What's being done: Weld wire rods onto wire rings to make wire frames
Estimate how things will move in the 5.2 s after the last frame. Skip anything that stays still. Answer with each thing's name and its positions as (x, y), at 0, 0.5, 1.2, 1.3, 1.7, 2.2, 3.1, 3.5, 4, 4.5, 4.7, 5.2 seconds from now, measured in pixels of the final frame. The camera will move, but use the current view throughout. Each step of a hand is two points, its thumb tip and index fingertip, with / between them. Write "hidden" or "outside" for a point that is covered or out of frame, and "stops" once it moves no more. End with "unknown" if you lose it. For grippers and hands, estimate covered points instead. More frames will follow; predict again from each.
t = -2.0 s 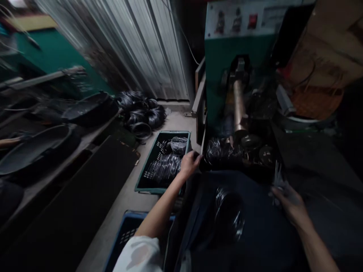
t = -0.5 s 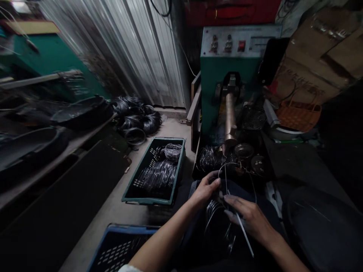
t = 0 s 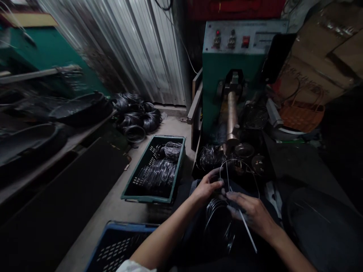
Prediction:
wire ring: (239, 183) (240, 177) (229, 144) (229, 142) (230, 140) (219, 191) (218, 186) (219, 180) (219, 172) (214, 145) (213, 143) (208, 156)
bunch of thin wire rods: (244, 222) (248, 217) (244, 175) (244, 172) (243, 175) (255, 188) (248, 218) (250, 211) (249, 190) (250, 142) (249, 140) (269, 176)
left hand: (224, 183)/(222, 169) (225, 178)/(223, 164) (218, 144)/(216, 136) (217, 142)/(216, 135) (217, 141)/(216, 134) (214, 177)/(211, 180) (213, 171)/(211, 176) (212, 166)/(211, 171) (214, 158)/(211, 162) (212, 135)/(209, 139) (211, 134)/(208, 137) (198, 144)/(194, 144)
right hand: (234, 208)/(226, 197) (236, 203)/(227, 192) (233, 160)/(231, 160) (233, 158)/(230, 158) (231, 159)/(228, 159) (249, 199)/(253, 192) (234, 209)/(225, 191) (234, 203)/(226, 186) (236, 184)/(232, 169) (229, 144)/(232, 149) (228, 142)/(233, 147) (252, 178)/(249, 175)

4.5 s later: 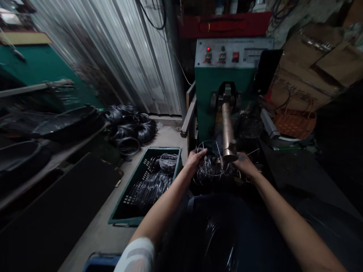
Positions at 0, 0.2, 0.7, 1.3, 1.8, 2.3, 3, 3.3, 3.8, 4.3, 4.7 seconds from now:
wire ring: (211, 159) (210, 157) (205, 171) hidden hidden hidden hidden hidden hidden hidden hidden
wire ring: hidden hidden hidden (224, 254) (237, 222) (239, 210) (241, 203) (239, 200) (235, 186) (226, 155) (227, 157)
bunch of thin wire rods: (248, 155) (248, 153) (272, 194) (287, 211) hidden hidden hidden hidden hidden hidden hidden
left hand: (208, 149)/(205, 152) (208, 147)/(205, 151) (194, 158)/(190, 159) (212, 271)/(215, 264) (221, 222)/(218, 204) (223, 210)/(220, 193) (225, 205)/(221, 188) (223, 203)/(219, 186) (223, 190)/(218, 176) (216, 158)/(213, 150) (217, 157)/(213, 150)
right hand: (227, 158)/(230, 163) (226, 156)/(231, 161) (254, 197)/(251, 192) (268, 211)/(267, 201) (234, 260)/(226, 228) (233, 240)/(223, 214) (237, 233)/(225, 209) (237, 229)/(224, 206) (234, 214)/(228, 195) (231, 173)/(231, 174) (230, 178)/(230, 179)

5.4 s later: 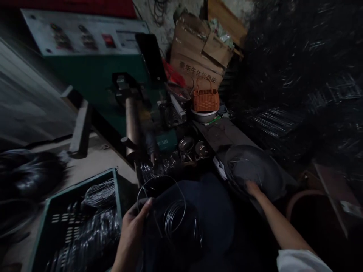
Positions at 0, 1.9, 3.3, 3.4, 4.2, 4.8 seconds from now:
wire ring: (161, 206) (167, 211) (157, 220) (156, 219) (150, 208) (146, 204)
bunch of thin wire rods: hidden hidden (191, 239) (192, 236) (185, 222) (181, 213)
left hand: (154, 201)/(153, 203) (160, 204)/(160, 205) (140, 213)/(144, 215) (139, 213)/(144, 215) (129, 203)/(136, 206) (124, 199)/(131, 201)

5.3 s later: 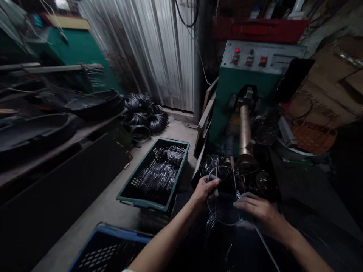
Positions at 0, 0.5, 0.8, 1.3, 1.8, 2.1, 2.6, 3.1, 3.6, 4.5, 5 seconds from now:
wire ring: (225, 195) (224, 193) (226, 178) (223, 155) (215, 158) (212, 169) hidden hidden hidden hidden hidden
wire ring: hidden hidden hidden hidden hidden hidden (220, 243) (223, 244) (226, 248) (247, 224) (248, 217)
bunch of thin wire rods: (261, 238) (263, 239) (256, 211) (260, 154) (269, 180) (275, 210) (272, 211) (281, 213) (286, 220) (248, 268) (249, 263)
left hand: (219, 180)/(218, 183) (220, 179)/(219, 182) (222, 167)/(219, 169) (221, 148)/(217, 150) (211, 150)/(209, 153) (207, 157)/(203, 157) (209, 248)/(211, 247) (207, 235)/(208, 232) (226, 262)/(225, 239) (234, 218)/(230, 202) (232, 210)/(232, 199)
right hand: (241, 223)/(235, 207) (242, 221)/(234, 205) (242, 198)/(239, 183) (239, 157)/(240, 162) (254, 179)/(249, 176) (266, 216)/(263, 211) (266, 215)/(268, 219) (269, 218)/(270, 220) (271, 221)/(271, 222) (237, 253)/(232, 227) (240, 247)/(231, 221)

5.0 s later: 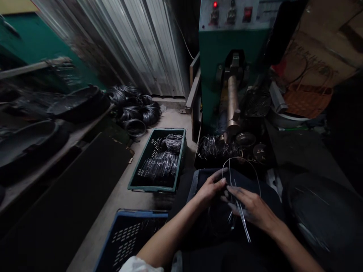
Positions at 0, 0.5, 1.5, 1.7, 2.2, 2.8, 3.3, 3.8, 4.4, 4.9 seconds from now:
wire ring: (241, 182) (241, 179) (240, 162) (235, 147) (228, 129) (228, 129) (228, 142) (229, 146) (233, 145) (229, 132)
bunch of thin wire rods: (242, 215) (242, 213) (249, 201) (249, 189) (247, 158) (248, 157) (248, 171) (248, 179) (251, 176) (248, 160)
left hand: (225, 179)/(227, 170) (226, 182)/(225, 168) (226, 166)/(224, 154) (224, 153)/(221, 144) (218, 132)/(216, 126) (218, 133)/(217, 127) (219, 143)/(217, 137) (220, 147)/(218, 142) (222, 143)/(220, 139) (222, 131)/(220, 132)
right hand: (235, 206)/(226, 188) (236, 204)/(226, 188) (234, 184)/(226, 173) (234, 170)/(231, 168) (231, 145)/(229, 146) (232, 147)/(230, 147) (230, 159)/(230, 161) (232, 166)/(231, 167) (235, 163)/(235, 163) (233, 148)/(231, 149)

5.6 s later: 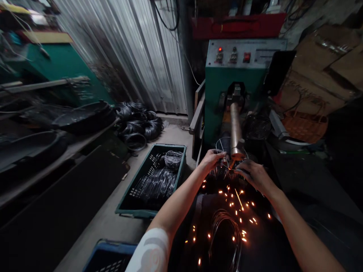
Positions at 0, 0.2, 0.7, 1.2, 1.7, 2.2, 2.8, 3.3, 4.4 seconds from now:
wire ring: (232, 154) (233, 158) (232, 195) (230, 210) (227, 204) (224, 200) (223, 180) (217, 155) hidden
bunch of thin wire rods: (252, 183) (255, 202) (268, 199) (270, 263) (269, 256) (266, 245) (255, 213) (254, 160) (277, 232)
left hand: (228, 153)/(225, 156) (227, 158)/(224, 158) (225, 189)/(219, 189) (225, 203)/(217, 203) (220, 197)/(215, 199) (218, 193)/(213, 194) (218, 176)/(212, 177) (214, 152)/(209, 154) (216, 238)/(216, 237)
right hand: (237, 172)/(236, 172) (238, 181)/(234, 179) (265, 206)/(267, 198) (251, 242)/(241, 221) (245, 234)/(237, 216) (243, 229)/(235, 211) (240, 200)/(236, 185) (234, 157)/(235, 162) (273, 230)/(275, 232)

